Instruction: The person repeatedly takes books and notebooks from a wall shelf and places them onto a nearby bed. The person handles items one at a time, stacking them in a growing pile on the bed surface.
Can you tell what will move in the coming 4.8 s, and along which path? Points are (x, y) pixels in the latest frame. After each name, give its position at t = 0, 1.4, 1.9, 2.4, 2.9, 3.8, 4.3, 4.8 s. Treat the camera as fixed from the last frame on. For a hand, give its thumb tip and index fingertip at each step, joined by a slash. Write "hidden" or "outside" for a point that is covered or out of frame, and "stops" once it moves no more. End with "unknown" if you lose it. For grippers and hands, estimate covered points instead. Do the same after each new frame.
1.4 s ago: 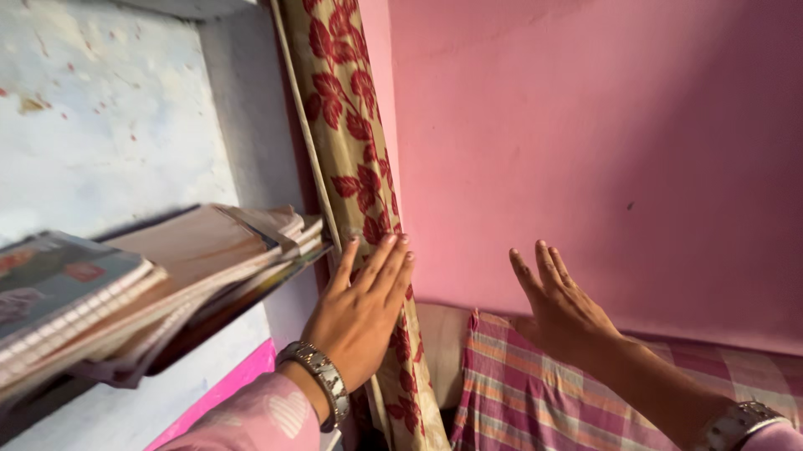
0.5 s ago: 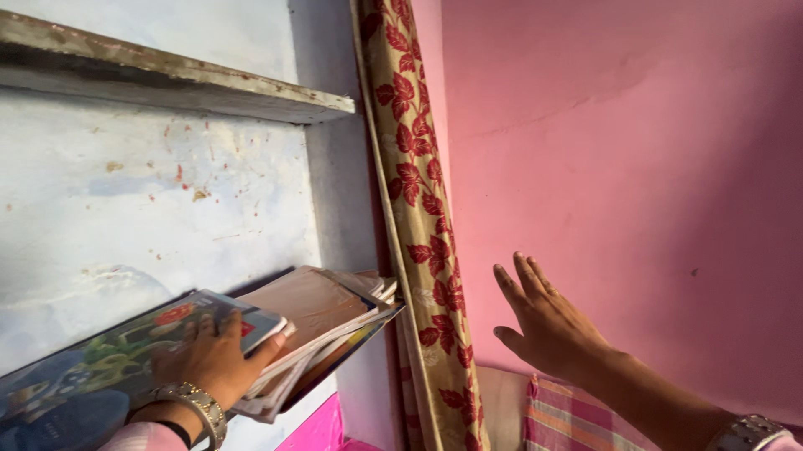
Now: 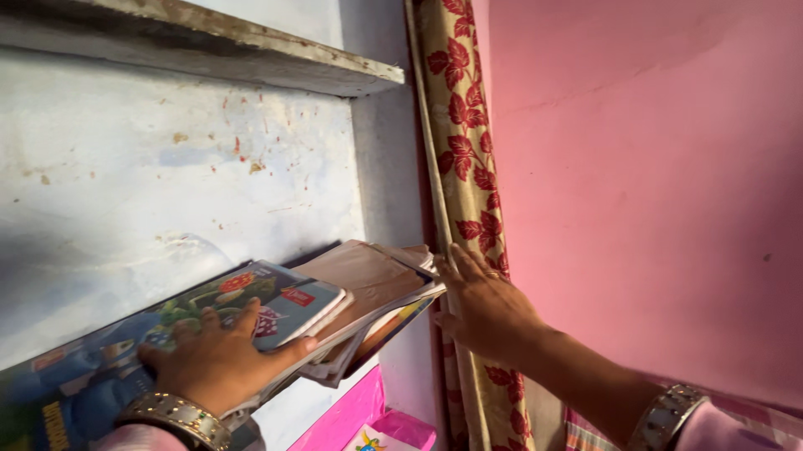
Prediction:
colorful notebook with flower and boots cover: (161, 342) (185, 363) (187, 361) (176, 354) (244, 361) (436, 326) (609, 357) (780, 421)
left hand: (312, 345)/(252, 302) (332, 365)/(282, 330) (322, 350)/(280, 331) (306, 338)/(287, 314) (354, 375)/(354, 321) (438, 378)/(259, 370) (506, 407)/(431, 375) (594, 436)/(609, 405)
right hand: (438, 320)/(441, 255) (380, 329)/(384, 285) (378, 335)/(379, 284) (367, 335)/(376, 302) (386, 311)/(365, 321) (572, 351)/(543, 338) (771, 425)/(737, 401) outside

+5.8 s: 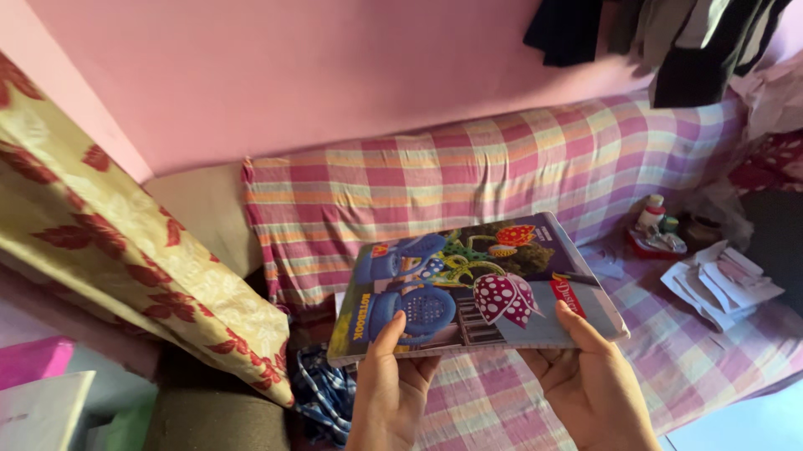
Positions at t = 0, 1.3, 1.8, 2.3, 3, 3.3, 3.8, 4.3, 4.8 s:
colorful notebook with flower and boots cover: (470, 286) (479, 398) (454, 397) (450, 408) (452, 408) (452, 408) (452, 408) hidden hidden
left hand: (397, 314)/(411, 306) (423, 390)/(421, 401) (428, 390)/(393, 377) (433, 398)/(408, 370) (424, 374)/(394, 314) (417, 352)/(376, 280) (386, 322)/(345, 223) (308, 317)/(251, 204) (107, 337)/outside
right hand: (568, 306)/(554, 296) (527, 410)/(522, 409) (498, 419)/(495, 419) (489, 411)/(492, 412) (458, 345)/(460, 303) (452, 321)/(455, 274) (434, 279)/(442, 226) (387, 271)/(391, 203) (327, 277)/(352, 182)

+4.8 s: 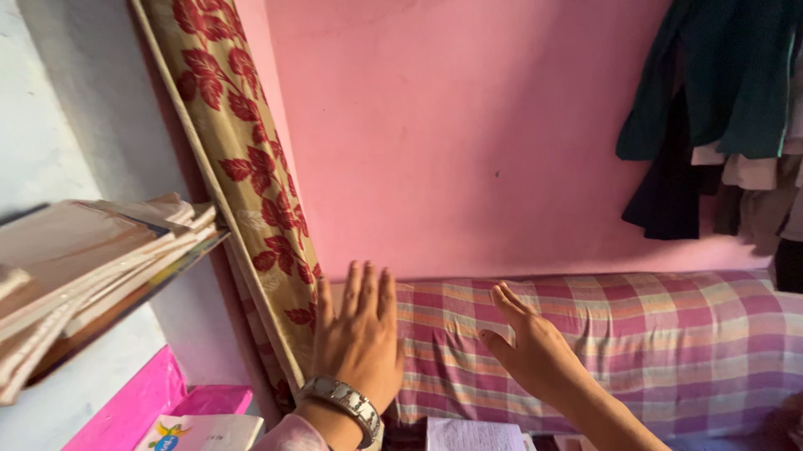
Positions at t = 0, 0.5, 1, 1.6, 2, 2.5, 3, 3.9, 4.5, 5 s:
brown notebook in clear plastic wrap: (10, 279) (10, 279) (10, 279) outside outside outside outside (376, 282) (516, 293) (573, 337)
left hand: (398, 333)/(386, 263) (270, 304)/(228, 235) (12, 349)/outside outside outside outside (116, 374)/(110, 307) (400, 369)/(337, 290) (401, 332)/(379, 294) (469, 355)/(457, 327)
right hand: (484, 336)/(501, 286) (413, 299)/(424, 232) (323, 308)/(331, 236) (200, 340)/(205, 247) (147, 380)/(170, 261) (190, 371)/(210, 276) (167, 316)/(175, 341) (461, 286)/(460, 263) (598, 316)/(600, 287) (666, 386)/(640, 370)

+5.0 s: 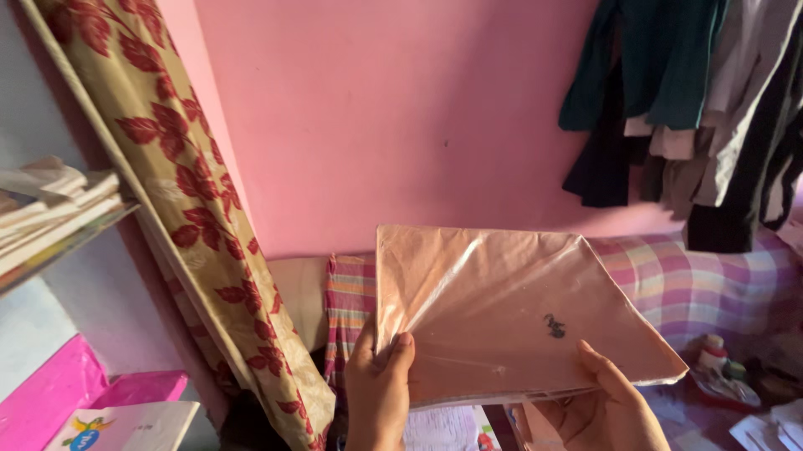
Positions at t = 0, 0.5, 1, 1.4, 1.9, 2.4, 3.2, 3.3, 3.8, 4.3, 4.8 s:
brown notebook in clear plastic wrap: (508, 313) (547, 351) (566, 406) (559, 429) outside outside outside outside outside stops
left hand: (407, 339)/(396, 311) (452, 364)/(444, 340) (472, 414)/(462, 401) (469, 429)/(473, 435) outside outside outside outside outside (444, 445)/(426, 402) (427, 387)/(409, 332)
right hand: (592, 353)/(570, 339) (615, 390)/(601, 374) (622, 441)/(614, 428) (600, 445)/(590, 442) outside outside outside outside outside (529, 449)/(536, 411) (517, 389)/(527, 343)

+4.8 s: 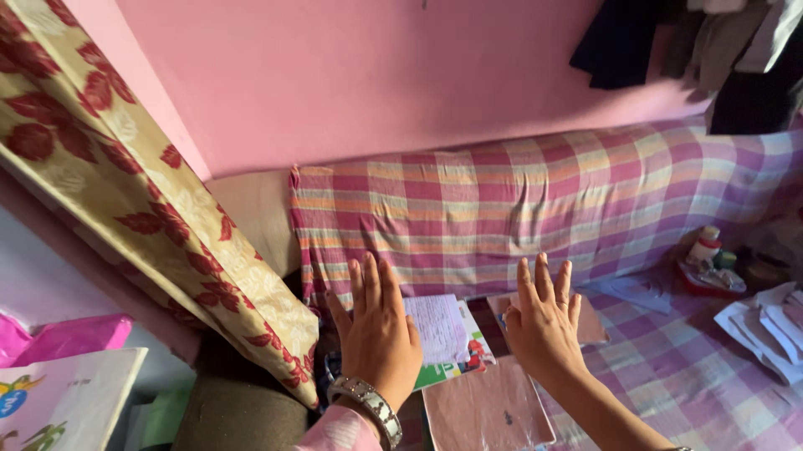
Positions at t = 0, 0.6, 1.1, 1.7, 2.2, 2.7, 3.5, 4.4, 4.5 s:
left hand: (407, 317)/(382, 256) (370, 280)/(342, 196) (356, 245)/(295, 128) (181, 270)/(141, 102) unknown
right hand: (512, 311)/(525, 261) (503, 258)/(511, 208) (469, 217)/(484, 144) (387, 172)/(391, 74) (207, 143)/outside outside outside outside outside

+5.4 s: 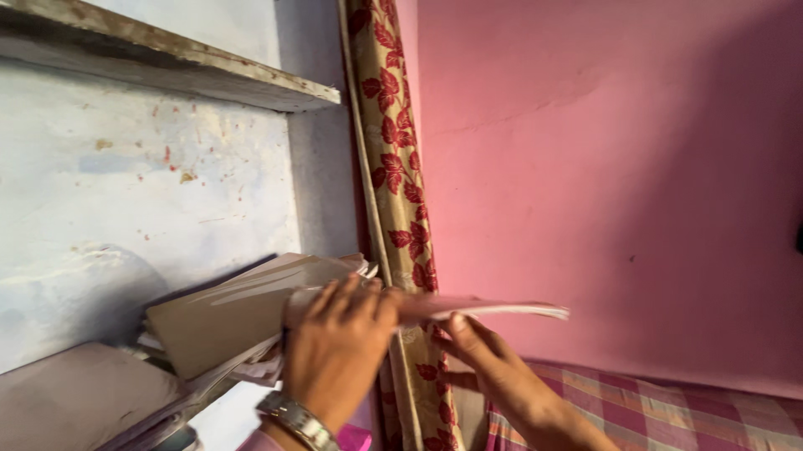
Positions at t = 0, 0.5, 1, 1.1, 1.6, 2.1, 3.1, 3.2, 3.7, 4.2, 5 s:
blue notebook with torn brown paper cover: (424, 307) (598, 316) (700, 320) (728, 333) outside outside outside outside outside outside outside
left hand: (382, 310)/(390, 285) (485, 335)/(500, 306) (522, 340)/(518, 345) (504, 333)/(545, 337) (686, 393)/(660, 364) (780, 414)/(735, 360) outside outside outside outside outside
right hand: (459, 316)/(444, 304) (610, 310)/(589, 308) (748, 330)/(718, 324) (768, 345)/(735, 344) outside outside outside outside outside outside outside

